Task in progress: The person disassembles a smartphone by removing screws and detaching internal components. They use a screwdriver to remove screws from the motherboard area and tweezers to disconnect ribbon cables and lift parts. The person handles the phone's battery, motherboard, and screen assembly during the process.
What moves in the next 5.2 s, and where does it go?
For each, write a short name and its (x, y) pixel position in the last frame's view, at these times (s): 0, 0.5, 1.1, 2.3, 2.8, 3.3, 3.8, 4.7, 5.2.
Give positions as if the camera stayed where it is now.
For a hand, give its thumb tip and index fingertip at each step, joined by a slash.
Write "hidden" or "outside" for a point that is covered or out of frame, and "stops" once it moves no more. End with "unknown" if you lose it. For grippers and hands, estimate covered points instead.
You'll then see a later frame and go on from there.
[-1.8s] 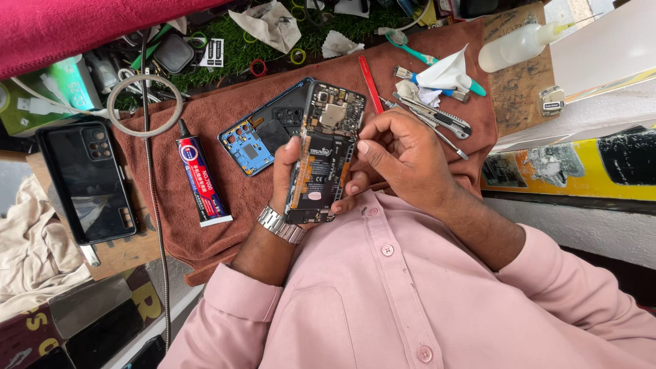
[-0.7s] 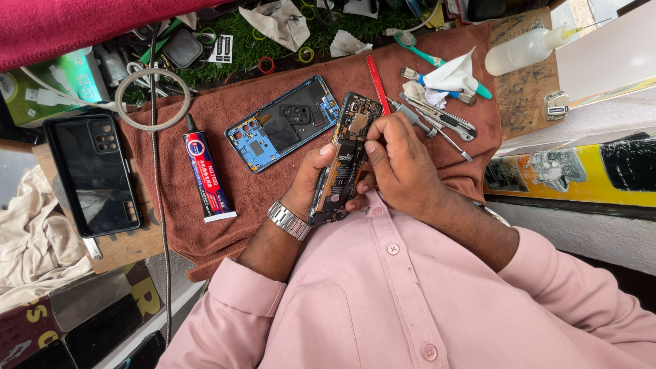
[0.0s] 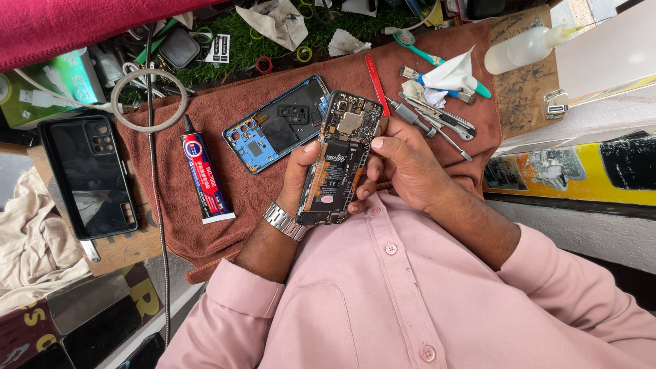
opened black smartphone: (339, 158) (346, 162) (349, 147) (333, 167) stops
left hand: (311, 140)/(369, 138) (326, 147)/(378, 152) (345, 133)/(352, 115) (333, 140)/(327, 125) stops
right hand: (377, 139)/(368, 138) (373, 141)/(368, 139) (387, 136)/(369, 136) (359, 162)/(348, 161) stops

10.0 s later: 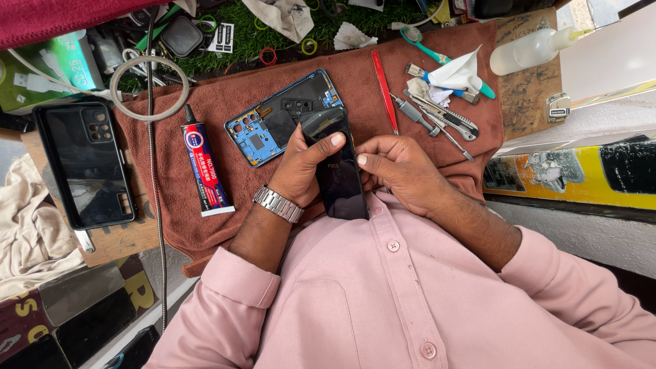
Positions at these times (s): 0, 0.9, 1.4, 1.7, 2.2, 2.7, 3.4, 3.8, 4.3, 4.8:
opened black smartphone: (335, 163) (334, 163) (334, 163) (334, 163) (329, 148) (385, 95) (407, 97) (415, 97) (381, 120) (342, 150)
blue phone back frame: (280, 118) (280, 118) (280, 118) (280, 118) (280, 118) (289, 113) (289, 94) (266, 102) stops
small translucent plastic strip: hidden hidden hidden hidden hidden (346, 146) (346, 146) (355, 113) (364, 75) (364, 75)
left hand: (339, 137)/(332, 118) (339, 137)/(332, 119) (339, 136)/(331, 118) (339, 137)/(332, 118) (333, 123)/(323, 109) (301, 153)/(259, 66) (305, 150)/(303, 96) (339, 120)/(348, 112) (302, 72)/(312, 46) (332, 149)/(332, 122)
right hand: (363, 157)/(352, 162) (361, 156)/(356, 137) (360, 155)/(357, 119) (361, 155)/(358, 118) (358, 162)/(348, 153) (409, 113)/(392, 98) (447, 106)/(393, 97) (457, 110)/(401, 100) (412, 165)/(402, 135) (358, 169)/(356, 129)

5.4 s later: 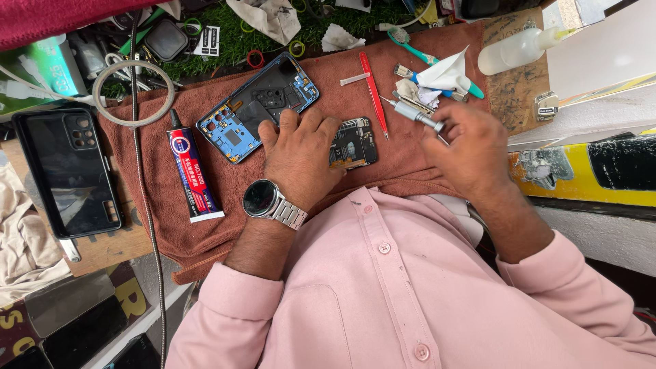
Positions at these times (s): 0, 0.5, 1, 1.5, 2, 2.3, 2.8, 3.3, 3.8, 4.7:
silver precision screwdriver: (416, 115) (415, 98) (412, 147) (408, 143) (382, 153) (388, 151) (385, 149) (383, 150) (373, 157) (375, 155)
right hand: (429, 133)/(435, 121) (400, 103)/(428, 77) (398, 154)/(421, 131) (393, 150)/(416, 127) (382, 158)/(385, 143) (378, 149)/(396, 142) (376, 148)/(393, 141) (375, 147)/(392, 135) (375, 152)/(382, 138) (399, 162)/(392, 142)

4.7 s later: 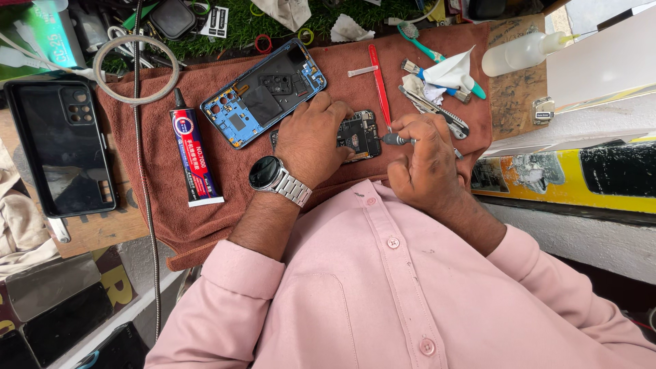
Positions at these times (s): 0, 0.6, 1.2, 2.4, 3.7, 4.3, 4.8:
silver precision screwdriver: (398, 139) (399, 140) (399, 140) (392, 133) (402, 142) (395, 97) (404, 112)
right hand: (408, 154)/(404, 133) (392, 146)/(407, 135) (392, 144)/(406, 132) (386, 132)/(390, 120) (398, 150)/(414, 155) (403, 99)/(415, 85) unknown

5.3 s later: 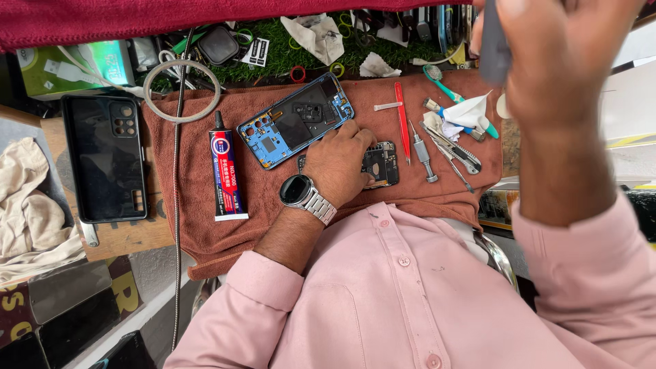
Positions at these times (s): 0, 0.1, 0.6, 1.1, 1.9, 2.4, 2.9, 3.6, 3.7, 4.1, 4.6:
grey electric rotary tool: (495, 41) (494, 71) (425, 180) (434, 167) (456, 186) (461, 209) stops
left hand: (369, 183)/(371, 147) (368, 182)/(370, 146) (371, 190)/(375, 138) (366, 188)/(374, 142) (361, 189)/(371, 143) (360, 190)/(371, 144) (355, 193)/(379, 145) (356, 193)/(378, 145) (356, 194)/(379, 145) (356, 193)/(379, 145) (358, 197)/(370, 171)
right hand: (500, 47)/outside (497, 100)/(483, 53) (447, 177)/(407, 167) (443, 172)/(431, 147) (465, 191)/(449, 166) (448, 226)/(456, 186) (454, 232)/(454, 191) (453, 231)/(451, 189) (452, 230)/(450, 189) stops

